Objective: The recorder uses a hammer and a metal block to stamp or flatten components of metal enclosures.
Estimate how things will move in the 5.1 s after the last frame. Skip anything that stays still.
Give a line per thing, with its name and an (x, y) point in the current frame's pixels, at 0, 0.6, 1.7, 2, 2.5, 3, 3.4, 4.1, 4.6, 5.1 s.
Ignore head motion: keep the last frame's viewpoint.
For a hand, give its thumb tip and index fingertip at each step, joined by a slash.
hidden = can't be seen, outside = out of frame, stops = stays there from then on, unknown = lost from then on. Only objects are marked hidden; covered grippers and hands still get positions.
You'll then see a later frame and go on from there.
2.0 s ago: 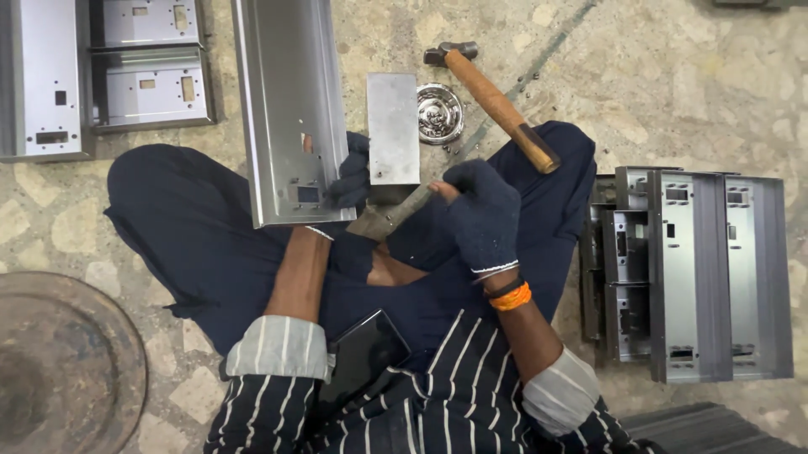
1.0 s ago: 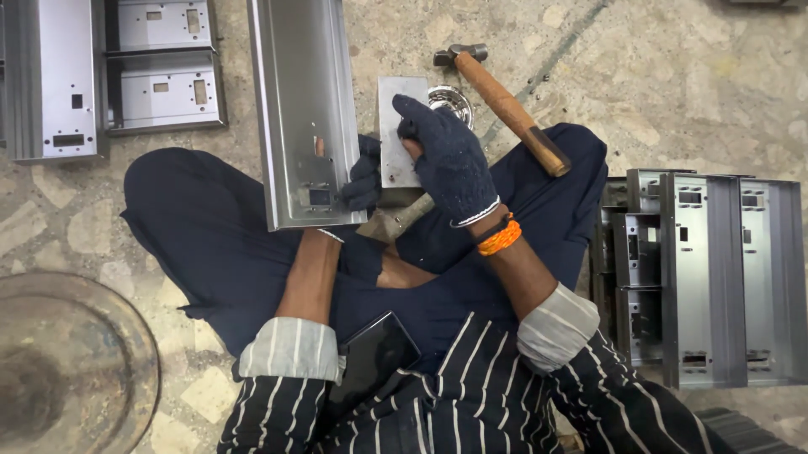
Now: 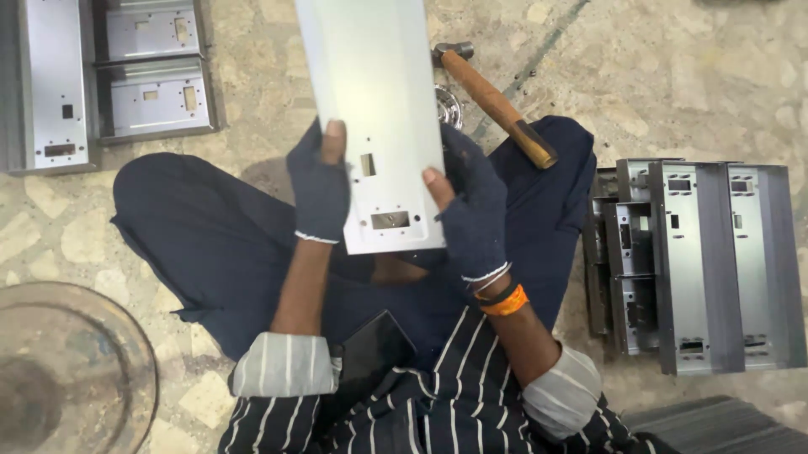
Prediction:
silver metal enclosure tray with cutouts: (376, 101) (399, 106) (379, 122) (360, 127) (355, 128) (406, 103) (398, 110) (400, 114) (398, 103) (390, 101)
left hand: (336, 123)/(343, 109) (366, 121)/(356, 104) (340, 123)/(342, 103) (315, 122)/(316, 101) (308, 128)/(320, 104) (362, 83)/(359, 59) (366, 119)/(353, 94) (366, 124)/(355, 101) (366, 124)/(356, 100) (360, 123)/(355, 103)
right hand: (427, 170)/(441, 132) (437, 168)/(445, 141) (410, 193)/(440, 133) (346, 274)/(378, 192) (411, 211)/(446, 154) (442, 183)/(452, 147) (435, 199)/(451, 158) (438, 205)/(452, 166) (436, 202)/(453, 163) (436, 195)/(449, 159)

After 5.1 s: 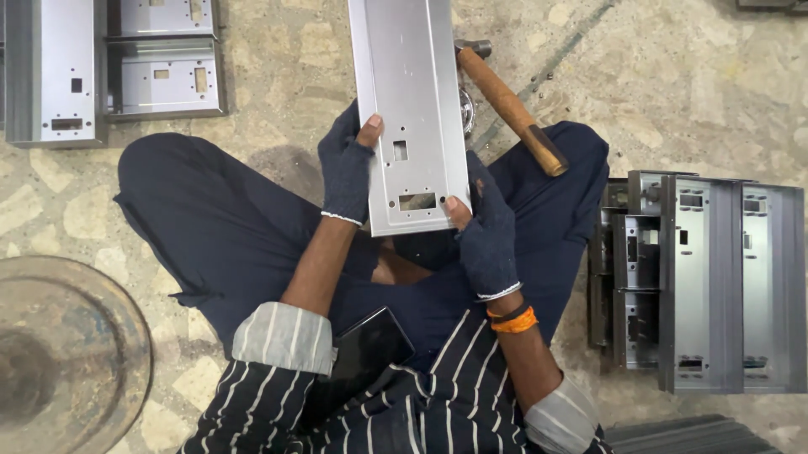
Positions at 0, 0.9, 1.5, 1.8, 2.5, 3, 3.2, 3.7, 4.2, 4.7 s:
wooden-handled hammer: (504, 103) (493, 90) (548, 81) (513, 200) (460, 207) (547, 165) (486, 176) (452, 199) (445, 247) (485, 220)
right hand: (449, 196)/(464, 160) (488, 115)/(503, 83) (530, 98)/(547, 76) (494, 218)/(505, 199) (443, 218)/(460, 205) (481, 199)/(498, 174) (475, 193)/(494, 182) (439, 212)/(457, 212) (436, 262)/(455, 229) (438, 249)/(452, 235)

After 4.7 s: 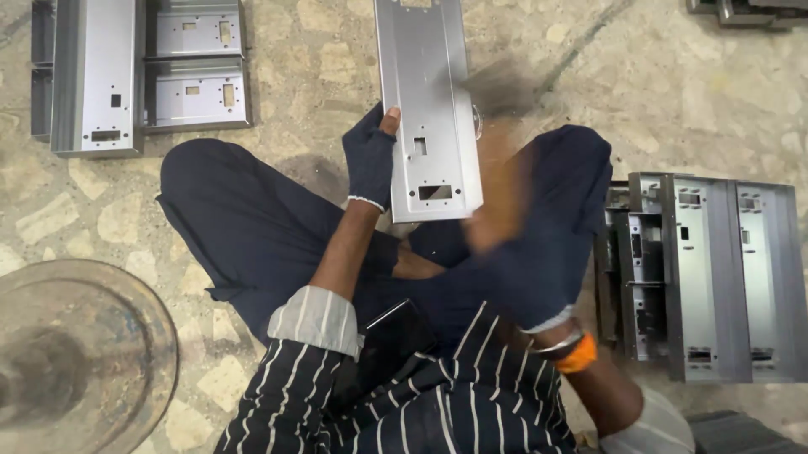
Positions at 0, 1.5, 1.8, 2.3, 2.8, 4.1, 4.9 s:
silver metal enclosure tray with cutouts: (427, 98) (423, 103) (428, 99) (387, 117) (458, 108) (322, 119) (326, 132)
wooden-handled hammer: (500, 195) (507, 103) (524, 96) (524, 96) (524, 96) (508, 101) (509, 108)
left hand: (395, 110)/(394, 101) (390, 118)/(392, 113) (397, 111)/(399, 110) (356, 111)/(434, 107) (437, 135)/(418, 98) (330, 128)/(374, 128) (335, 140)/(372, 143)
right hand: (455, 232)/(467, 221) (515, 122)/(514, 105) (457, 99)/(453, 107) (485, 81)/(472, 21) (476, 156)/(478, 128) (512, 114)/(507, 108) (436, 140)/(441, 125)

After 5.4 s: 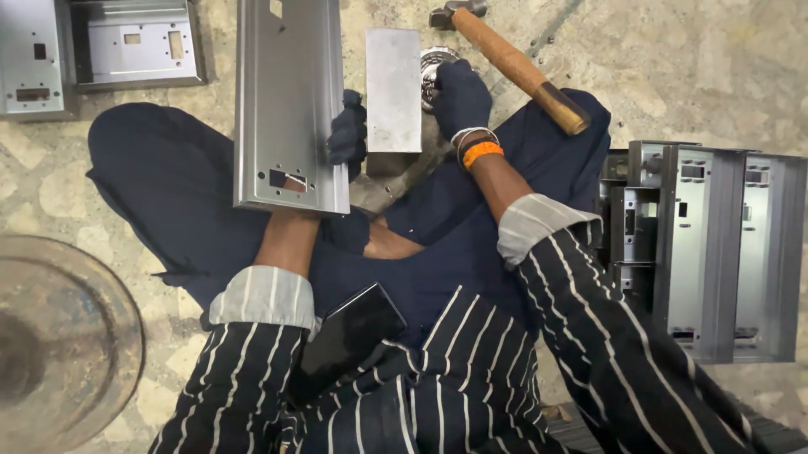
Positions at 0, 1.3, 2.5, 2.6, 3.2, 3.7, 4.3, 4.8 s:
silver metal enclosure tray with cutouts: (290, 83) (277, 107) (274, 125) (272, 126) (275, 122) (277, 122) stops
left hand: (301, 98)/(347, 100) (302, 106)/(336, 111) (292, 119)/(337, 120) (293, 120)/(335, 122) (282, 112)/(342, 113) (297, 120)/(341, 121) (294, 117)/(342, 124) (296, 113)/(345, 124)
right hand: (435, 90)/(438, 84) (422, 195)/(412, 179) (389, 190)/(392, 184) (391, 183)/(394, 172) (402, 150)/(387, 136) (395, 137)/(387, 96) (434, 182)/(444, 177) (434, 151)/(437, 138)

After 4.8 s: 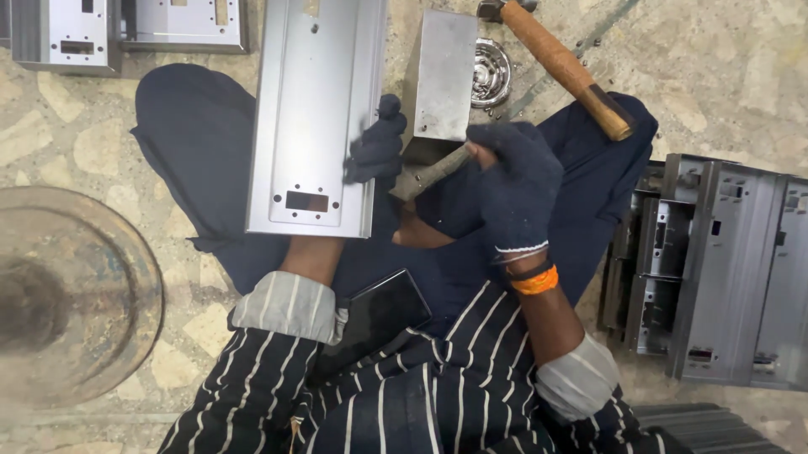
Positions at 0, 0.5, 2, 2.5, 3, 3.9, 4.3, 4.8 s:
silver metal enclosure tray with cutouts: (317, 103) (317, 111) (324, 107) (446, 46) (449, 26) (443, 30) stops
left hand: (331, 95)/(382, 110) (348, 102)/(378, 121) (329, 105)/(387, 119) (416, 16)/(411, 21) outside (425, 14)/(419, 4) (427, 15)/(422, 4) (431, 19)/(423, 3)
right hand: (470, 147)/(475, 134) (463, 146)/(475, 106) (477, 155)/(486, 134) (471, 176)/(490, 138) (468, 155)/(497, 112) (468, 157)/(490, 127) (470, 155)/(494, 119) (477, 156)/(496, 120)

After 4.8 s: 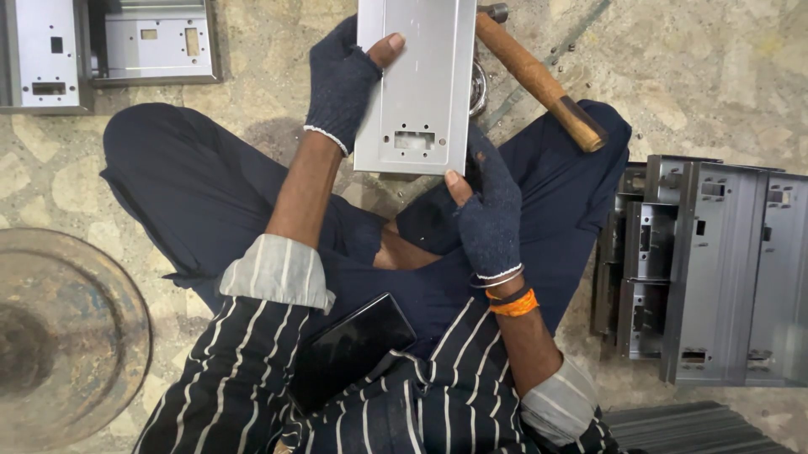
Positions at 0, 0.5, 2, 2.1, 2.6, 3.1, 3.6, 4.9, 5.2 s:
silver metal enclosure tray with cutouts: (415, 55) (413, 50) (409, 22) (409, 21) (406, 19) (407, 20) (408, 21) (287, 41) (288, 43)
wooden-handled hammer: (530, 73) (530, 73) (477, 220) (493, 211) (475, 209) (469, 211) (452, 220) (528, 56) (528, 57)
left hand: (398, 43)/(391, 27) (397, 45)/(387, 26) (395, 37)/(387, 30) (393, 38)/(386, 30) (392, 33)/(387, 29) (393, 33)/(388, 29) (395, 35)/(388, 30) (304, 80)/(357, 60) (298, 74)/(347, 73)
right hand: (451, 172)/(469, 136) (466, 158)/(475, 130) (461, 245)/(485, 230) (468, 237)/(498, 213) (460, 240)/(488, 213) (451, 239)/(471, 222) (442, 240)/(472, 207) (531, 72)/(534, 55) (473, 78)/(467, 77)

